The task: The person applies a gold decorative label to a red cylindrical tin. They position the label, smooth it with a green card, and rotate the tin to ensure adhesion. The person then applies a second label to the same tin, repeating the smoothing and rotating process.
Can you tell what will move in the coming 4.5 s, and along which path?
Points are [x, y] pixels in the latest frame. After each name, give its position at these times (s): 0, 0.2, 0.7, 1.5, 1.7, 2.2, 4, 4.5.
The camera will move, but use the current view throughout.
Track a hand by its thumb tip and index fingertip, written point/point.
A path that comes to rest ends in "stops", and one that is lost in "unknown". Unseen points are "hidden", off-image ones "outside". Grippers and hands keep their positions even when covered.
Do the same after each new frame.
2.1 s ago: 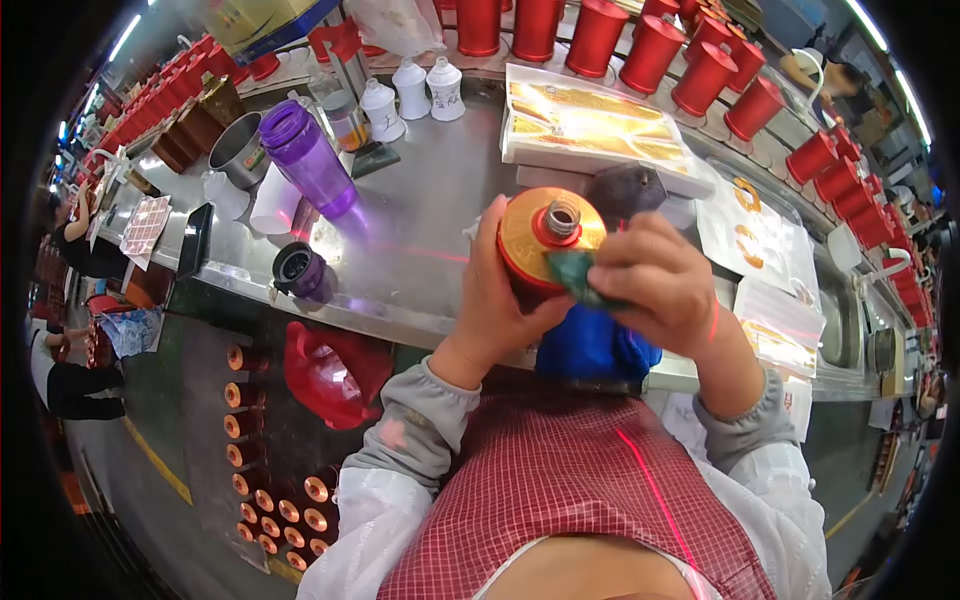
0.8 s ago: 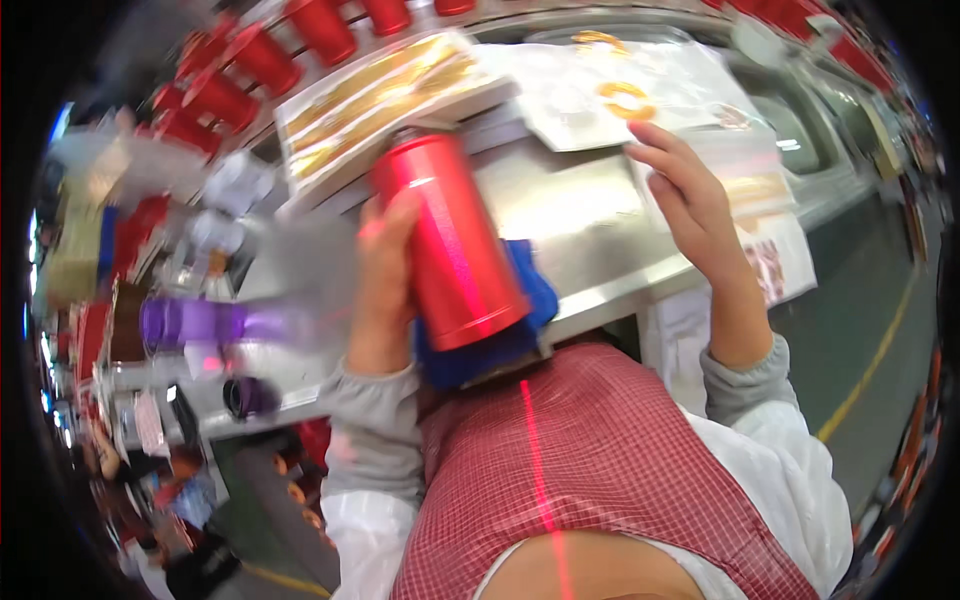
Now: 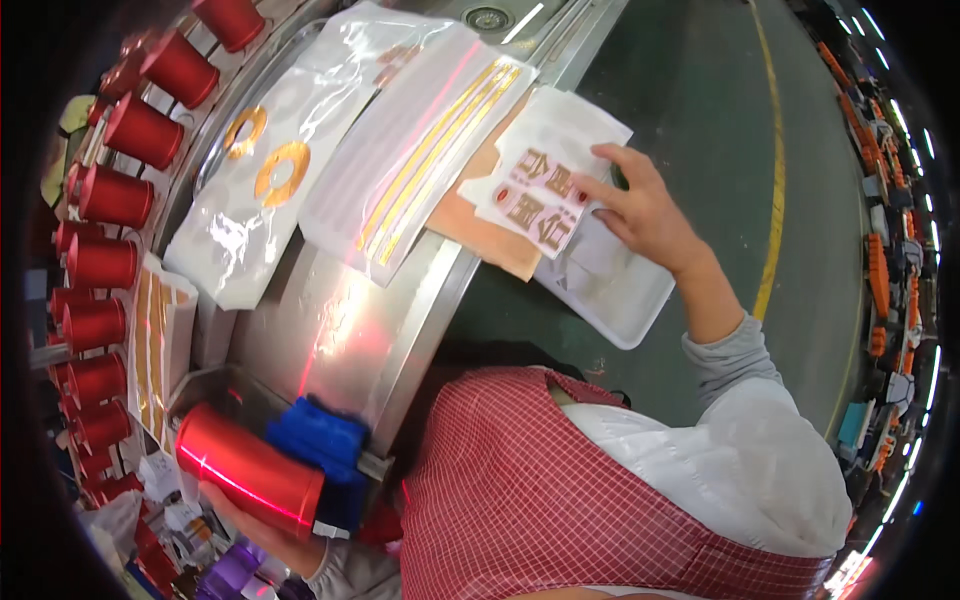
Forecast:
red cylindrical tin bottle: [249, 468] [248, 469] [245, 466] [245, 466] [245, 466] [245, 466] [255, 465] [256, 497]
green smoothing card: [618, 178] [616, 183] [607, 183] [311, 221] [309, 232] hidden [217, 401] [236, 452]
gold Chinese-character label: [552, 177] [551, 175] [554, 189] [318, 302] [319, 300] hidden [237, 458] [254, 510]
left hand: [204, 490]/[212, 456] [199, 484]/[212, 447] [394, 423]/[348, 393] [314, 303]/[338, 299] [320, 302]/[337, 296] [361, 535]/[275, 510] [232, 479]/[205, 442] [246, 535]/[209, 475]
right hand: [608, 205]/[578, 186] [591, 209]/[586, 197] [571, 198]/[571, 201] [358, 310]/[314, 271] [323, 289]/[323, 274] [307, 70]/[312, 61] [218, 434]/[203, 390] [251, 493]/[200, 413]

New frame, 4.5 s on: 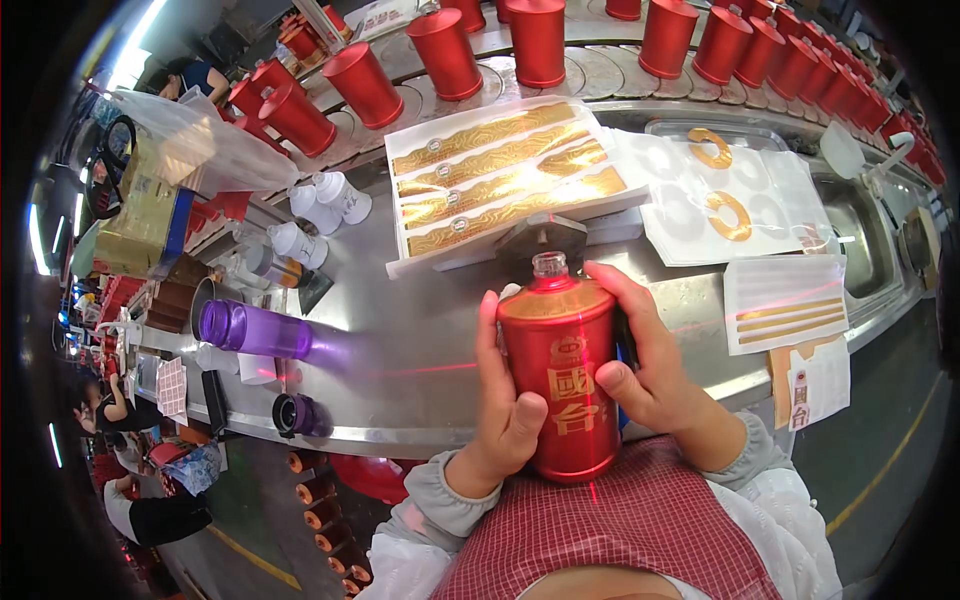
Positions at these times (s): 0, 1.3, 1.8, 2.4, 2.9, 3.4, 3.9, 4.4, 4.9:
red cylindrical tin bottle: [562, 375] [562, 364] [558, 346] [558, 341] [559, 341] [558, 342] [566, 351] [559, 347] [556, 351]
green smoothing card: [624, 337] [611, 318] [605, 299] [609, 317] [610, 317] [578, 319] [663, 310] [595, 383] [634, 127]
gold Chinese-character label: [571, 387] [563, 348] [550, 325] [557, 316] [556, 316] [555, 318] [555, 318] [552, 331] [549, 333]
left hand: [536, 396]/[486, 292] [509, 348]/[499, 279] [508, 335]/[497, 272] [537, 341]/[498, 276] [540, 341]/[502, 273] [550, 341]/[501, 274] [574, 406]/[591, 323] [512, 375]/[491, 293] [557, 410]/[562, 330]
right hand: [594, 375]/[601, 269] [587, 345]/[601, 257] [589, 324]/[598, 249] [578, 342]/[598, 251] [581, 337]/[597, 251] [587, 306]/[576, 258] [664, 299]/[666, 273] [592, 370]/[587, 342] [623, 132]/[599, 100]

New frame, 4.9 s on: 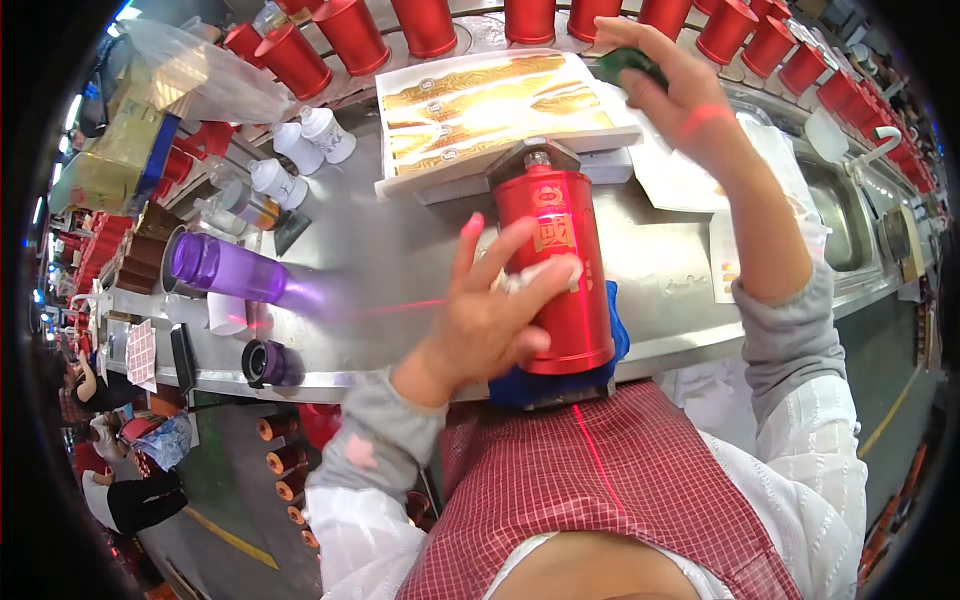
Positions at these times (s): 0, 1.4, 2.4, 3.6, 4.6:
green smoothing card: [627, 66] [791, 96] hidden hidden [730, 321]
long gold band label: [502, 141] [603, 229] [605, 307] [610, 308] [617, 304]
left hand: [551, 335]/[554, 252] [481, 260]/[475, 266] [518, 312]/[506, 315] [511, 317]/[511, 329] [568, 359]/[500, 300]
right hand: [616, 70]/[595, 41] [801, 150]/[794, 145] [715, 288]/[715, 299] [717, 289]/[717, 300] [714, 281]/[714, 292]

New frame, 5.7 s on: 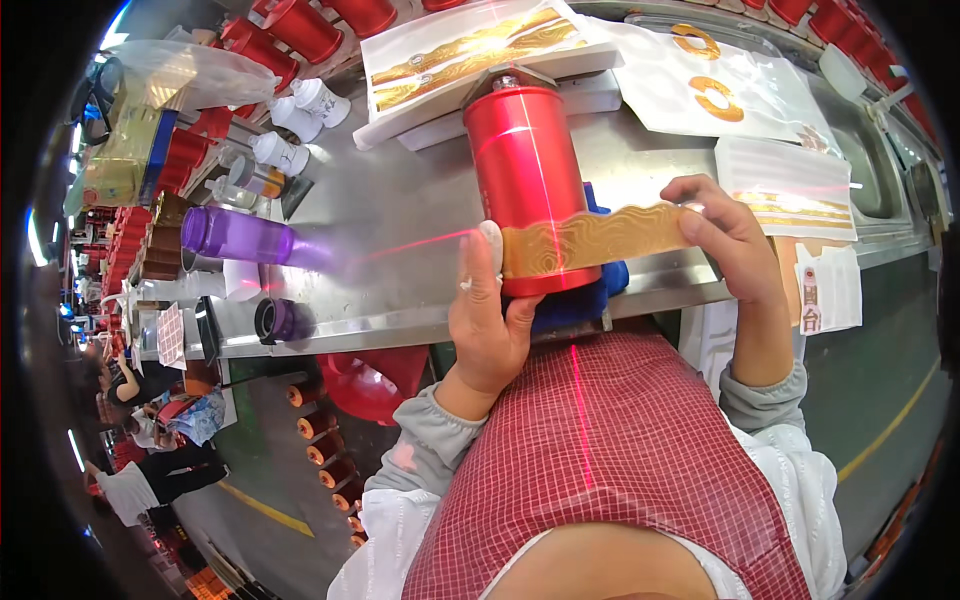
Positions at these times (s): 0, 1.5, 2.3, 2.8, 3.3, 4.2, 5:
green smoothing card: hidden hidden hidden hidden hidden [618, 252] [599, 253]
long gold band label: [585, 240] [580, 241] [549, 246] [539, 248] [544, 246] [543, 249] [529, 252]
left hand: [538, 290]/[483, 232] [555, 288]/[539, 229] [551, 289]/[492, 222] [518, 292]/[473, 227] [534, 223]/[485, 174] [536, 231]/[481, 179] [558, 274]/[482, 195]
right hand: [686, 219]/[691, 239] [641, 226]/[641, 242] [598, 237]/[604, 250] [588, 286]/[593, 204] [576, 290]/[570, 214] [625, 235]/[603, 196] [601, 245]/[588, 207]

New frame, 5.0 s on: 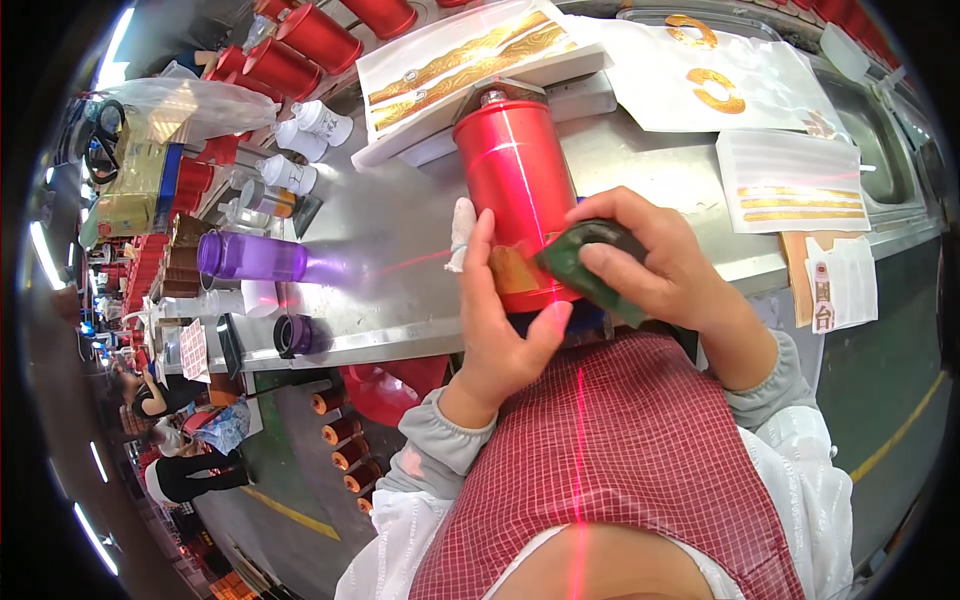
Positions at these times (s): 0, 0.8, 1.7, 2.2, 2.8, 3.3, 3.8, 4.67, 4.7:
green smoothing card: [590, 265] hidden hidden [626, 234] [532, 177] [616, 208] [601, 218] [610, 208] [610, 208]
long gold band label: [522, 267] [537, 263] [539, 260] [542, 262] [542, 256] [540, 261] [542, 267] [560, 261] [562, 261]
left hand: [550, 288]/[473, 213] [493, 274]/[468, 210] [549, 308]/[535, 263] [571, 299]/[483, 222] [569, 297]/[487, 226] [521, 293]/[470, 213] [505, 261]/[466, 196] [521, 251]/[560, 224] [522, 250]/[560, 222]
right hand: [590, 257]/[577, 219] [623, 274]/[574, 234] [613, 283]/[568, 235] [610, 229]/[619, 186] [553, 219]/[548, 197] [612, 190]/[612, 177] [594, 218]/[584, 188] [602, 206]/[595, 177] [600, 206]/[594, 178]

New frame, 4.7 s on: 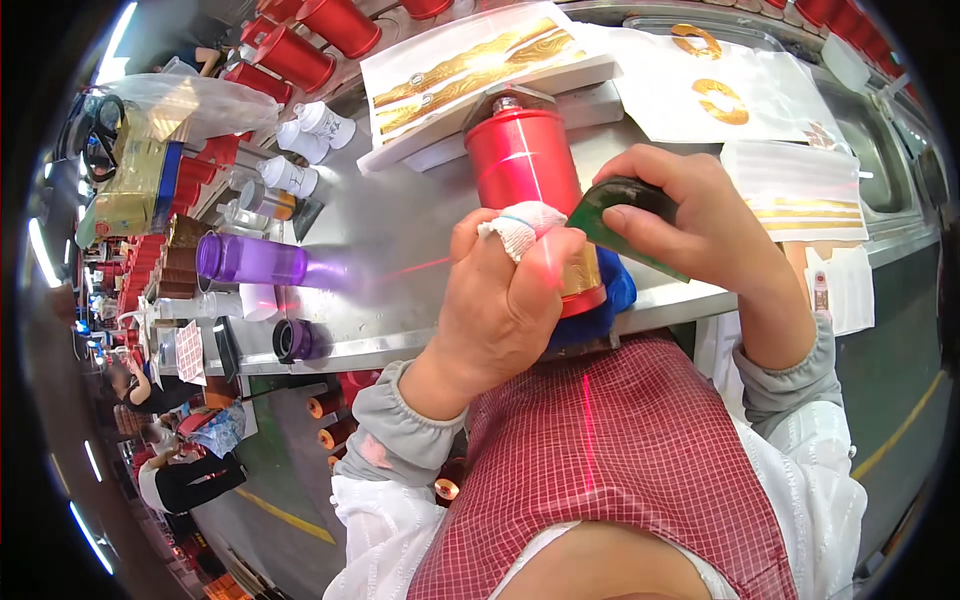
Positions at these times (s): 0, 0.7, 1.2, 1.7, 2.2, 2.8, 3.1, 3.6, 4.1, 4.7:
green smoothing card: [624, 220] [609, 229] [584, 202] [583, 202] [603, 229] [622, 256] stops
long gold band label: [576, 271] [557, 277] [541, 272] [540, 274] [558, 269] [553, 266] [555, 269] [547, 269] [557, 266] [545, 271]
left hand: [536, 260]/[576, 234] [511, 262]/[524, 238] [523, 269]/[519, 240] [578, 313]/[501, 231] [575, 311]/[501, 235] [577, 318]/[565, 272] [556, 318]/[540, 271] [536, 300]/[496, 222] [542, 249]/[482, 183] [522, 279]/[472, 217]
right hand: [615, 218]/[609, 189] [602, 220]/[578, 195] [540, 285]/[568, 249] [545, 259]/[561, 253] [581, 242]/[594, 233] [595, 311]/[588, 244] [596, 308]/[587, 245] [596, 306]/[586, 243] [596, 304]/[584, 243] [613, 282]/[611, 229]

